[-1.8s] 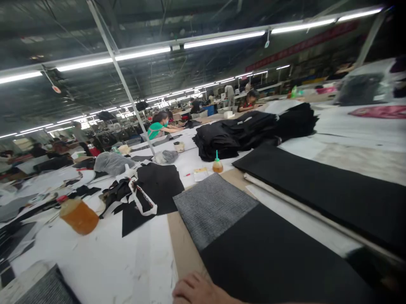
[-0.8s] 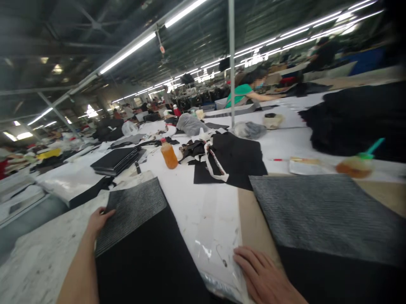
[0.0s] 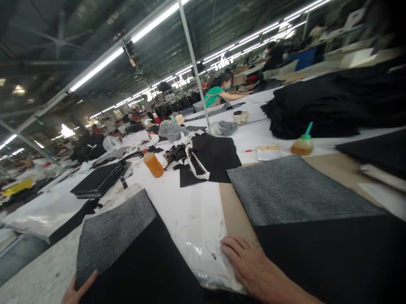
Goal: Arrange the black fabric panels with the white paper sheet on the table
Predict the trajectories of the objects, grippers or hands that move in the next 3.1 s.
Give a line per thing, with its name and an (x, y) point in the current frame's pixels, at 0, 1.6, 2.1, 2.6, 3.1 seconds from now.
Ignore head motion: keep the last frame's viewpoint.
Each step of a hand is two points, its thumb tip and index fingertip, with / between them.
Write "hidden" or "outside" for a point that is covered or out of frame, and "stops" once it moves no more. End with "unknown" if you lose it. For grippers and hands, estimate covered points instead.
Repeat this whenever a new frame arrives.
black fabric panel with grey end: (136, 262) (211, 225) (206, 228) (211, 236) (220, 236)
left hand: (97, 265)/(94, 260) (180, 205)/(173, 198) (169, 210)/(162, 196) outside unknown
right hand: (238, 260)/(219, 248) (238, 262)/(234, 263) (257, 275)/(257, 291) (244, 271)/(234, 263) (242, 267)/(244, 270)

